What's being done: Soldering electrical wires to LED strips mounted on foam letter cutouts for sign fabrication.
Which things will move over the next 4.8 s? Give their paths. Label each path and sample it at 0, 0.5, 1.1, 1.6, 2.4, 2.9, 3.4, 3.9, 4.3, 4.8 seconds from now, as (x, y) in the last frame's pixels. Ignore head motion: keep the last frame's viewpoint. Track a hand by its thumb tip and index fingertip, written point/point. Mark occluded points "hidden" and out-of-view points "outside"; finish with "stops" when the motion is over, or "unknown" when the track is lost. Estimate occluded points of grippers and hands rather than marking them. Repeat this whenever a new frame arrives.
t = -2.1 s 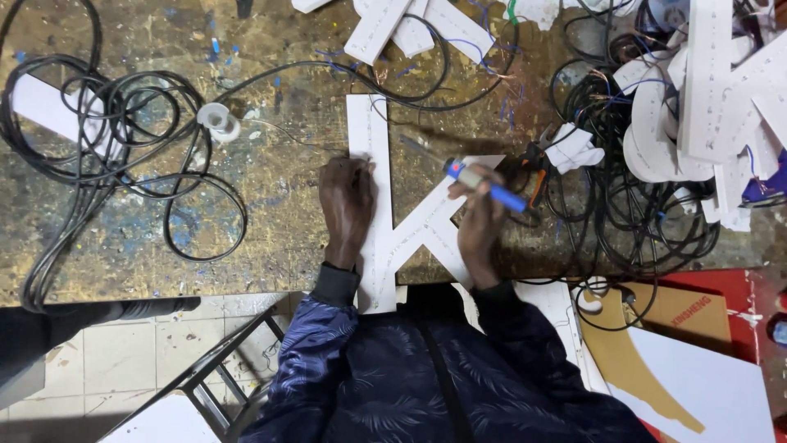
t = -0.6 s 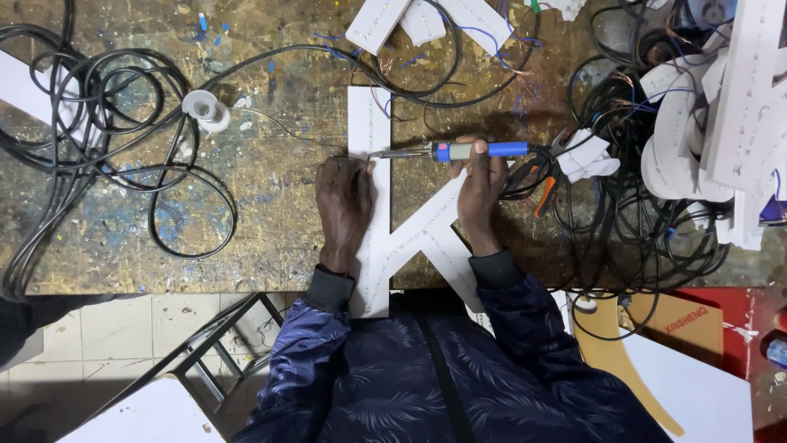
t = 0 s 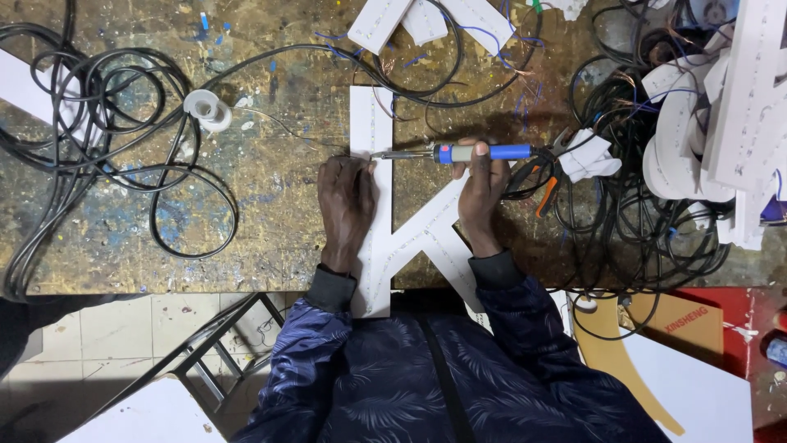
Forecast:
blue soldering iron: (456, 154) (456, 152) (461, 153) (457, 155) (474, 157) (475, 163) (504, 177) (535, 179) (538, 176) (529, 175)
short blue wire: hidden hidden hidden hidden hidden hidden hidden hidden (389, 100) (320, 118)
left hand: (369, 165)/(367, 166) (368, 164)/(367, 165) (368, 163)/(367, 164) (367, 164)/(367, 166) (370, 163)/(368, 166) (370, 163)/(367, 165) (367, 164)/(367, 162) (398, 114)/(403, 104) (397, 98)/(401, 93) (304, 83)/(279, 48)
right hand: (481, 147)/(457, 143) (480, 148)/(459, 144) (487, 150)/(464, 144) (484, 150)/(460, 144) (507, 154)/(483, 144) (509, 162)/(485, 151) (546, 183)/(514, 167) (578, 187)/(546, 174) (582, 183)/(550, 170) (566, 185)/(540, 167)

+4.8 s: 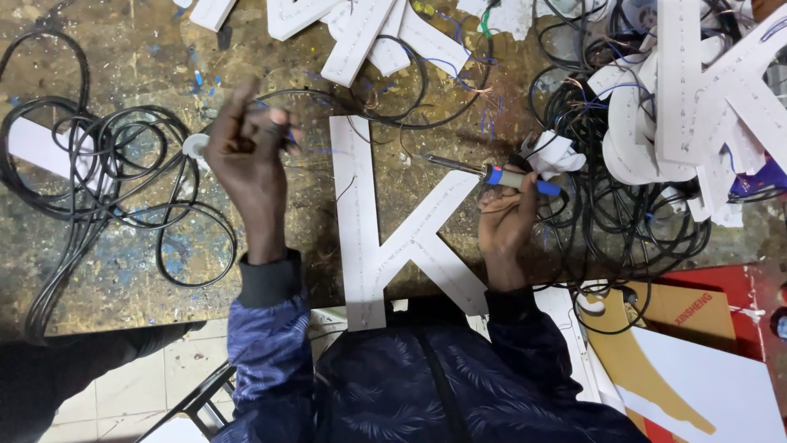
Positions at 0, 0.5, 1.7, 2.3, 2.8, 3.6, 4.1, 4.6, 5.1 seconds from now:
blue soldering iron: (500, 176) (476, 175) (438, 184) (434, 161) (425, 118) (460, 189) (458, 219) (450, 216) (449, 221)
white foam letter K: (395, 245) (395, 245) (321, 251) (329, 237) (343, 244) (307, 228) stops
short blue wire: (295, 139) hidden (311, 216) (301, 192) (314, 206) (361, 195) stops
left hand: (277, 110)/(254, 84) (356, 205)/(355, 208) (317, 241)/(337, 226) (333, 223)/(354, 220) (372, 217)/(370, 206) (360, 204)/(367, 197) (362, 205)/(363, 199) stops
right hand: (534, 180)/(510, 168) (513, 172)/(482, 180) (471, 195)/(450, 172) (465, 173)/(446, 149) (454, 120)/(432, 106) (487, 190)/(466, 179) (478, 224)/(474, 214) (465, 221)/(464, 208) (471, 224)/(458, 211)

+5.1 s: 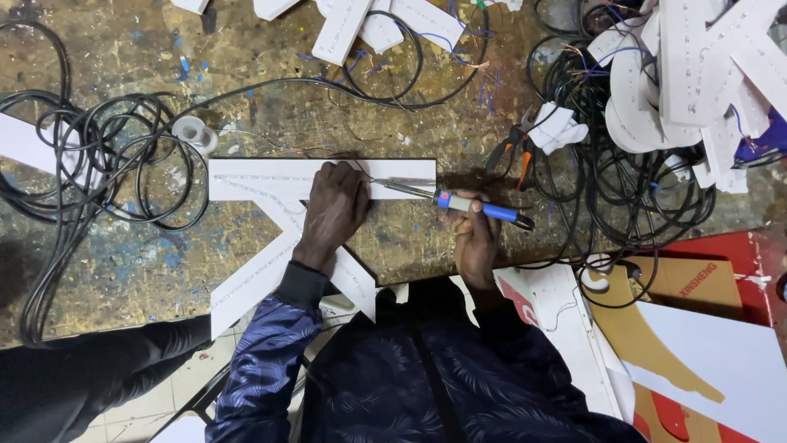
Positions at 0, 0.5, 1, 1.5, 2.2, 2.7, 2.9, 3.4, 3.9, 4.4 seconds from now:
blue soldering iron: (453, 202) (453, 199) (452, 200) (465, 201) (499, 164) (517, 164) (511, 169) (490, 171) (498, 157) (470, 176)
short blue wire: (366, 181) (367, 179) (366, 177) (366, 178) hidden hidden hidden hidden hidden (336, 204)
left hand: (366, 187)/(363, 184) (368, 184)/(361, 184) (368, 188)/(362, 186) (369, 190)/(361, 186) (372, 190)/(364, 183) (372, 193)/(362, 184) (371, 190)/(362, 184) (372, 189)/(364, 183) (374, 189)/(365, 182) (338, 201)/(340, 206)
right hand: (475, 204)/(461, 191) (471, 203)/(467, 191) (473, 204)/(465, 194) (484, 200)/(476, 190) (528, 164)/(516, 160) (534, 168)/(533, 160) (533, 170)/(531, 170) (512, 171)/(499, 163) (519, 166)/(514, 153) (494, 184)/(484, 168)

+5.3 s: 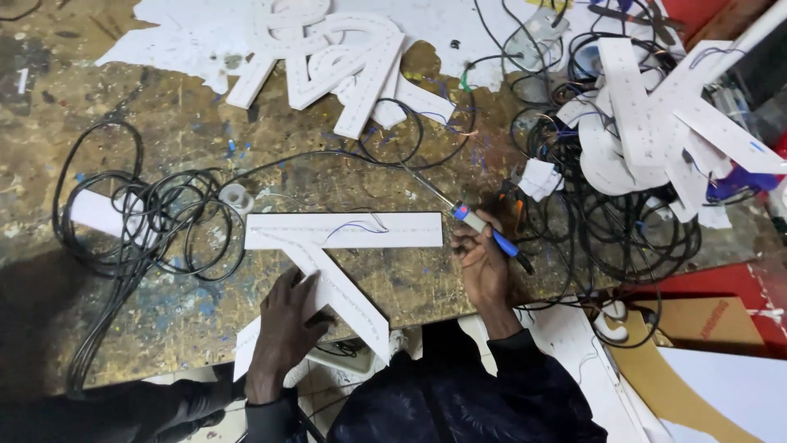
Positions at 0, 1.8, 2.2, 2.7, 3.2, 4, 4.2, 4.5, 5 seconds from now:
blue soldering iron: (469, 218) (548, 236) (537, 177) (479, 164) (467, 152) (544, 181) (518, 193) (459, 217) (440, 228)
white foam letter K: (320, 265) (684, 117) (678, 128) stops
white foam letter M: (320, 73) (320, 73) (320, 73) (320, 73) (322, 67) (370, 198) (380, 260) (393, 270) (385, 262)
short blue wire: (352, 225) (742, 79) (731, 86) stops
left hand: (333, 325)/(315, 274) (698, 159)/(697, 137) (534, 187)/(534, 178) (388, 140)/(365, 131) (360, 114)/(361, 117) (449, 232)/(439, 230) (469, 254)/(452, 265) (473, 272)/(459, 282) (372, 250)/(368, 239)
right hand: (490, 232)/(480, 214) (537, 232)/(526, 228) (547, 192)/(535, 178) (480, 186)/(476, 167) (468, 174)/(468, 154) (538, 195)/(541, 179) (505, 212)/(509, 196) (446, 246)/(445, 236) (426, 269)/(429, 251)

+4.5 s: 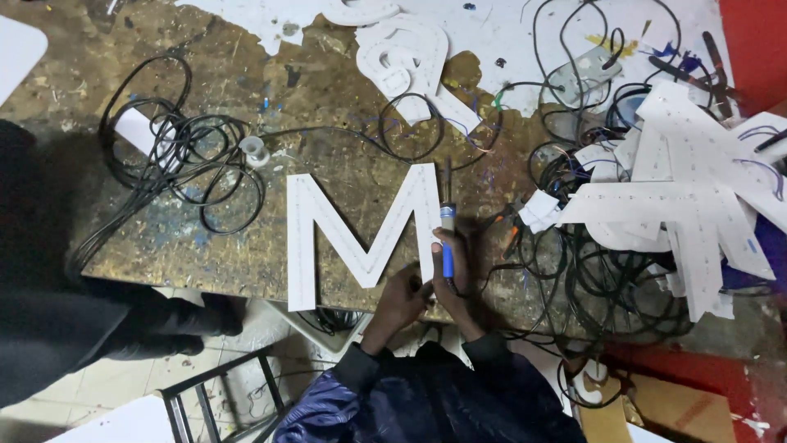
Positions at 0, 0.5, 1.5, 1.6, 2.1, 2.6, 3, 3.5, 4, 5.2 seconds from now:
blue soldering iron: (448, 221) (425, 227) (437, 226) (438, 220) (459, 229) (447, 214) (444, 225) (479, 242) (475, 252) (465, 246)
white spool of solder wire: (255, 150) (255, 150) (255, 150) (255, 150) (255, 150) (255, 150) (278, 171) (317, 173) stops
left hand: (444, 276)/(431, 283) (358, 229)/(358, 218) (320, 177)/(318, 179) (329, 189)/(326, 192) (329, 195)/(327, 196) (327, 203)/(326, 201) (347, 181)/(343, 182) (405, 197)/(409, 191) (401, 197)/(404, 195) (407, 208)/(399, 207)
right hand: (428, 245)/(429, 236) (402, 261)/(408, 244) (420, 255)/(418, 240) (420, 252)/(419, 236) (444, 244)/(449, 229) (435, 236)/(446, 213) (440, 244)/(452, 221) (496, 260)/(499, 247) (489, 264)/(492, 258) (478, 257)/(476, 249)

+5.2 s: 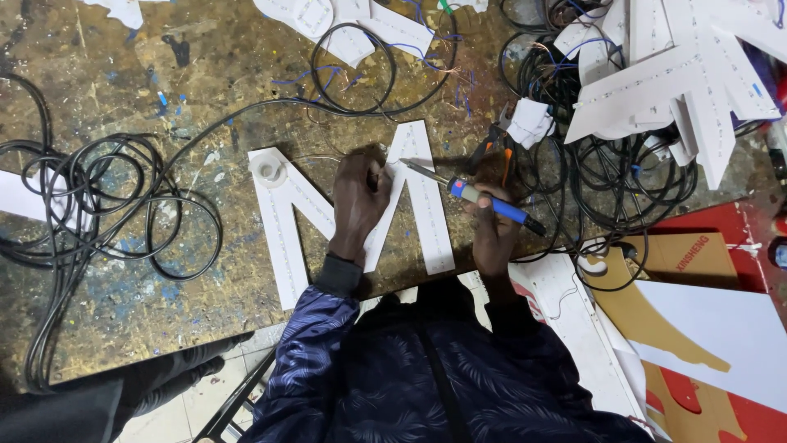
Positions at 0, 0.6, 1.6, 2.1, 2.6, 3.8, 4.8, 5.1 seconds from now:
blue soldering iron: (466, 192) (466, 190) (466, 192) (465, 192) (466, 193) (467, 193) (487, 189) (487, 167)
white spool of solder wire: (269, 169) (269, 169) (269, 169) (269, 169) (269, 169) (269, 169) (248, 169) (178, 182)
left hand: (387, 170)/(378, 173) (388, 168)/(379, 173) (392, 165)/(385, 168) (392, 164)/(385, 171) (395, 167)/(387, 172) (397, 169)/(386, 172) (374, 166)/(365, 177) (291, 167)/(285, 169)
right hand: (484, 200)/(478, 190) (485, 200)/(477, 190) (483, 204)/(477, 196) (484, 207)/(479, 197) (485, 204)/(480, 195) (484, 208)/(480, 201) (509, 193)/(502, 185) (502, 181)/(501, 167)

